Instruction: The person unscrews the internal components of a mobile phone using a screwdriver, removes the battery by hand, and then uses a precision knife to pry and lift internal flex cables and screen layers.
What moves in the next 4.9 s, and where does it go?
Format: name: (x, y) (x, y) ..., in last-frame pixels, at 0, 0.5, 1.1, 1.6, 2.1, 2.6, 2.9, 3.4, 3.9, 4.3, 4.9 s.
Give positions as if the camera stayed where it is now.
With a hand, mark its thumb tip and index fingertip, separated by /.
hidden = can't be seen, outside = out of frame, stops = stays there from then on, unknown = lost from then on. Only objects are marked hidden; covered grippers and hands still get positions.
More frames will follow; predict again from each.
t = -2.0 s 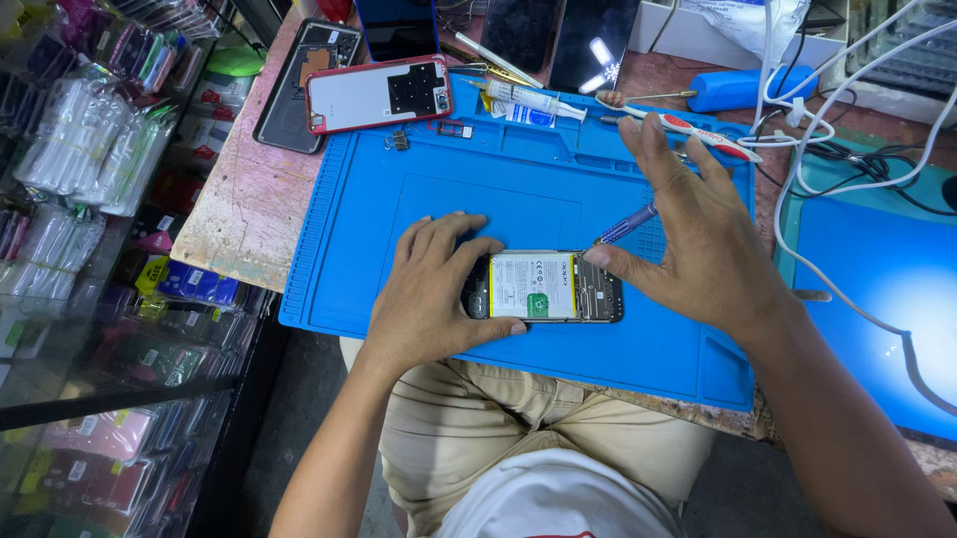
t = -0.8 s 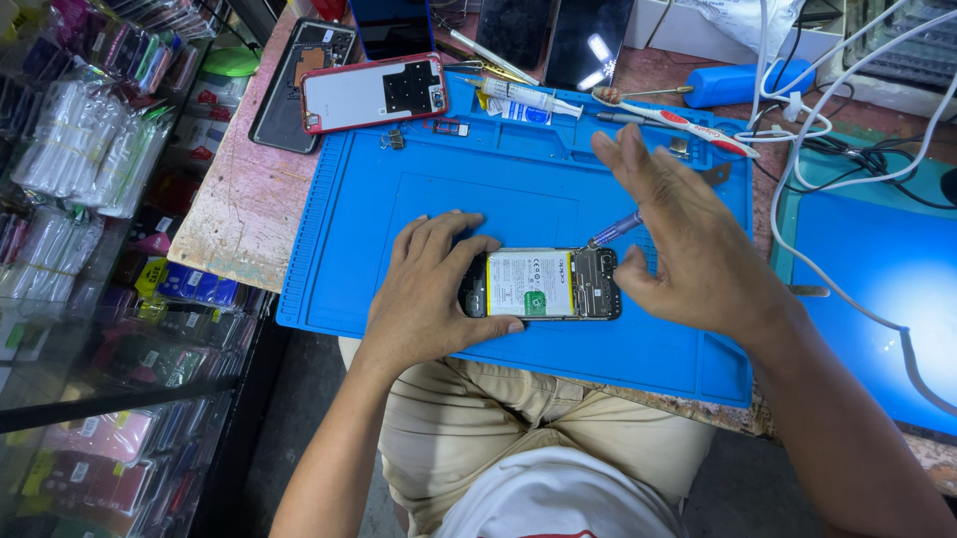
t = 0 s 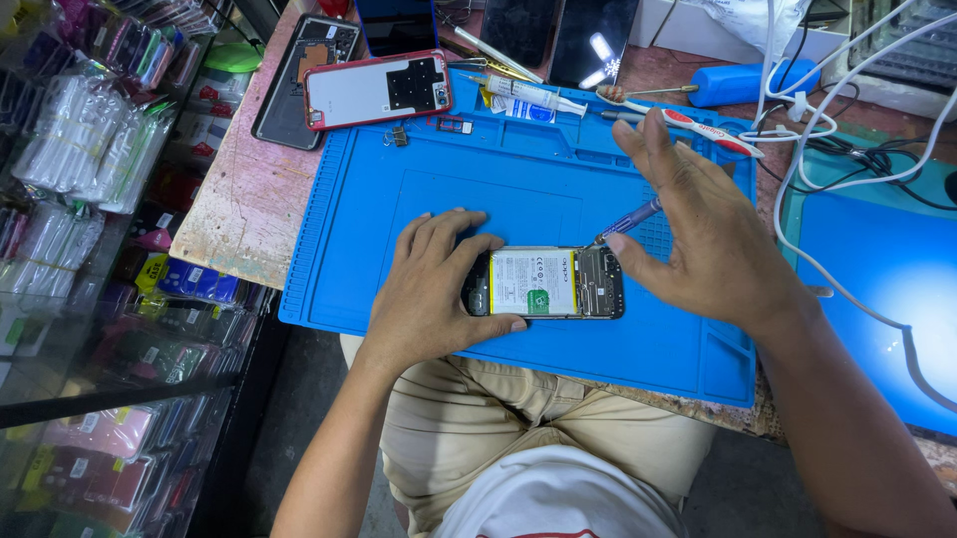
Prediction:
purple precision screwdriver: (634, 220) (648, 223) (673, 229) (682, 222) (660, 259) (646, 264) (645, 265) (608, 262) (609, 267) (610, 272) (653, 247)
left hand: (522, 333)/(495, 243) (524, 333)/(499, 241) (585, 253)/(581, 238) (542, 153)/(556, 128) (522, 322)/(495, 250) (523, 325)/(495, 253) (524, 325)/(496, 253) (521, 321)/(493, 251) (519, 322)/(493, 254) stops
right hand: (619, 245)/(664, 113) (638, 234)/(662, 139) (669, 230)/(699, 213) (674, 216)/(704, 207) (644, 254)/(671, 255) (632, 263)/(654, 264) (630, 263)/(653, 265) (595, 244)/(587, 205) (618, 276)/(580, 232) (618, 273)/(593, 237) (630, 269)/(650, 223)

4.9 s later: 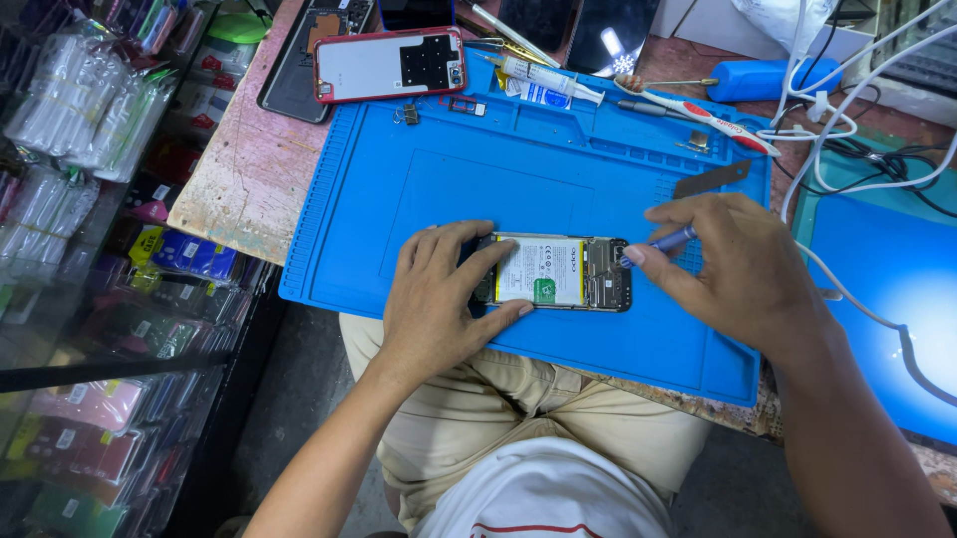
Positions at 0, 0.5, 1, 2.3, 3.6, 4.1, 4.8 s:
purple precision screwdriver: (664, 242) (678, 237) (697, 222) (652, 244) (659, 247) (681, 222) (659, 223)
left hand: (524, 311)/(508, 246) (584, 276)/(582, 258) (544, 139)/(553, 115) (531, 311)/(508, 215) (530, 321)/(506, 231) stops
right hand: (639, 264)/(662, 217) (656, 241)/(691, 215) (679, 222)/(715, 207) (653, 253)/(639, 189) (662, 253)/(649, 195) (667, 215)/(685, 191) (649, 235)/(650, 192)

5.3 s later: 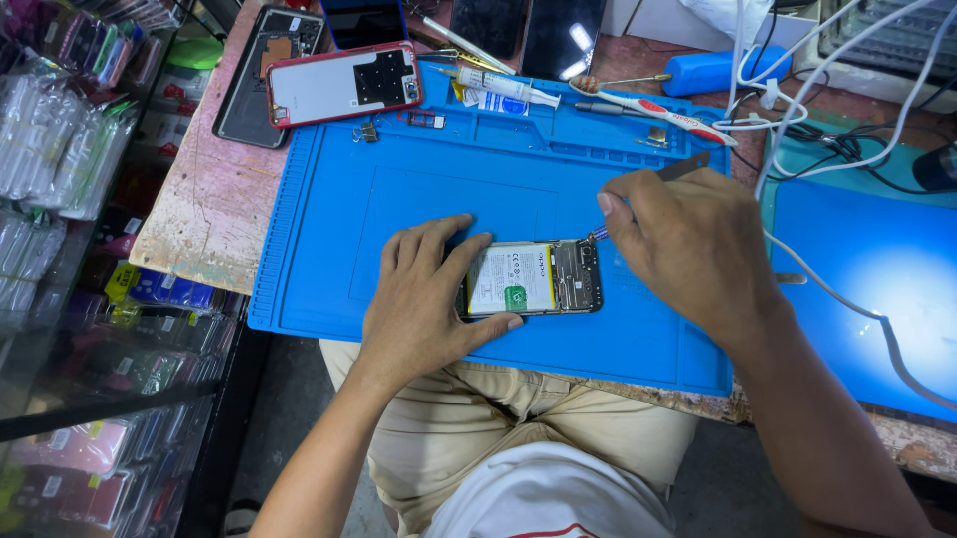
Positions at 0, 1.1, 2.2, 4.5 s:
purple precision screwdriver: (604, 232) (633, 222) (635, 241) (638, 248)
left hand: (512, 327)/(482, 238) (512, 326)/(479, 236) (514, 326)/(481, 236) (533, 146)/(541, 51)
right hand: (600, 205)/(613, 195) (618, 223)/(623, 177) (623, 239)/(630, 216) (642, 237)/(634, 207)

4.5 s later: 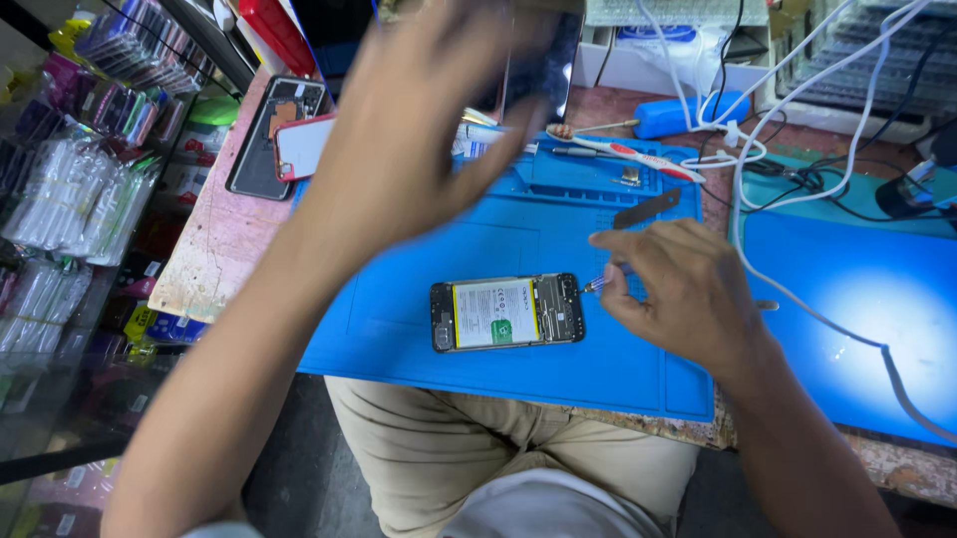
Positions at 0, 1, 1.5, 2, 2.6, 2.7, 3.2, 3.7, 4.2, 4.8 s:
purple precision screwdriver: (606, 279) (617, 259) (594, 290) (576, 306) (559, 311) (567, 304) (585, 294) (586, 302) (601, 275) (605, 282)
left hand: (498, 192)/(499, 112) (465, 352)/(432, 274) stops
right hand: (610, 269)/(599, 242) (597, 265)/(611, 229) (576, 296)/(587, 273) (561, 314)/(558, 281) (563, 301)/(551, 280) (570, 310)/(552, 274) (577, 300)/(561, 264) (566, 318)/(573, 289) (591, 292)/(602, 264) (582, 284)/(589, 258)

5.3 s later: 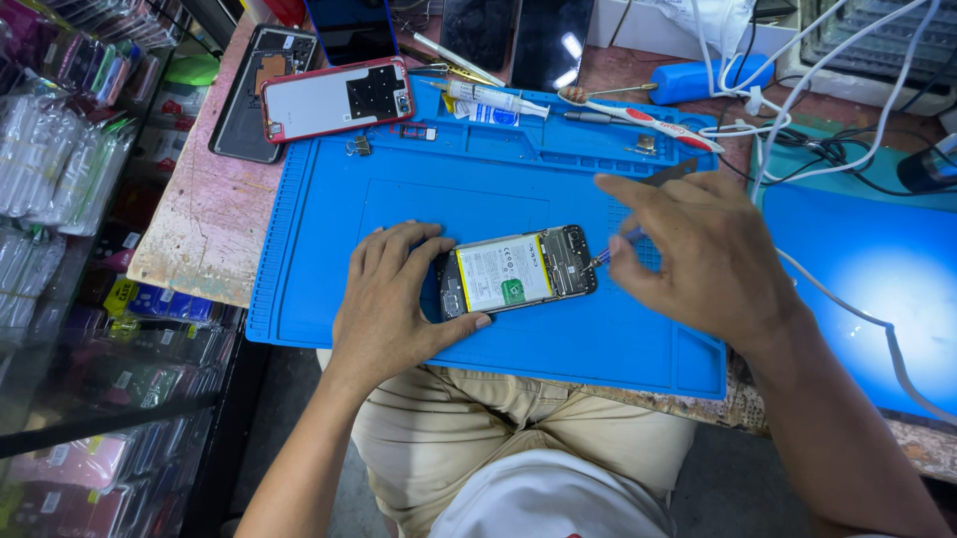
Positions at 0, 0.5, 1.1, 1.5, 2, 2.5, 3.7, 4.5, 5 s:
purple precision screwdriver: (622, 244) (628, 256) (635, 252) (634, 249) (639, 249) (653, 235) (642, 217) (649, 214) (639, 224)
left hand: (484, 325)/(444, 241) (484, 325)/(445, 239) (484, 324)/(445, 239) (485, 324)/(445, 239) (485, 331)/(446, 239) (575, 278)/(571, 257) (499, 183)/(498, 178) (506, 266)/(499, 223) (501, 296)/(487, 227)
right hand: (613, 243)/(605, 195) (630, 251)/(614, 216) (633, 243)/(619, 208) (628, 252)/(620, 215) (632, 254)/(632, 221) (651, 225)/(660, 207) (639, 208)/(651, 188) (645, 204)/(656, 185) (636, 217)/(644, 193)

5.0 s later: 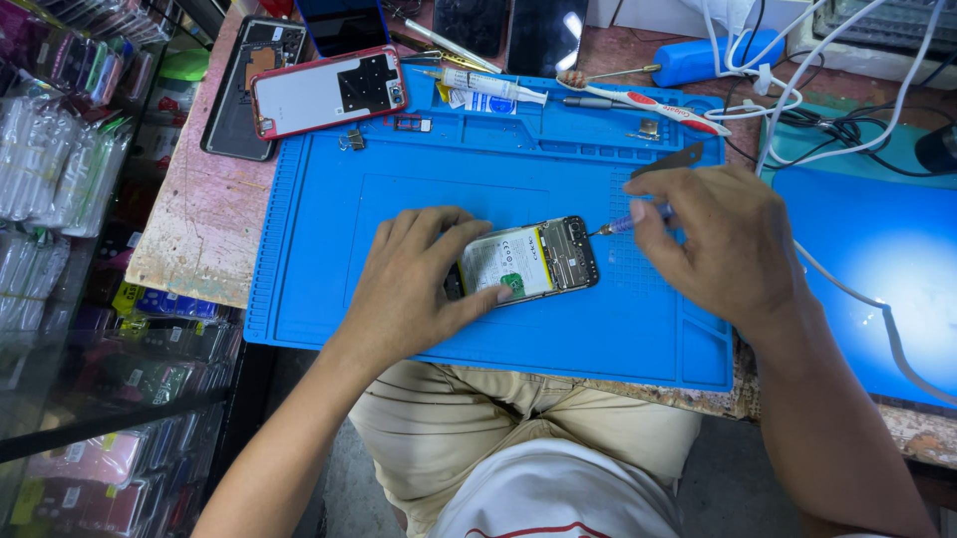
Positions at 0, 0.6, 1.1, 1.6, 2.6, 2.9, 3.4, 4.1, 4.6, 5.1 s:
purple precision screwdriver: (634, 220) (634, 222) (626, 221) (610, 221) (640, 226) (636, 228) (622, 247) (630, 241) (630, 247) (641, 257)
left hand: (497, 296)/(481, 226) (491, 320)/(467, 231) (492, 320)/(466, 232) (493, 320)/(464, 226) (491, 315)/(464, 232) stops
right hand: (631, 213)/(639, 188) (624, 219)/(633, 188) (616, 218)/(625, 186) (614, 226)/(598, 186) (628, 221)/(627, 187) (617, 221)/(620, 186) (621, 239)/(604, 190) (631, 241)/(614, 194) (631, 244)/(617, 208) (623, 259)/(642, 251)

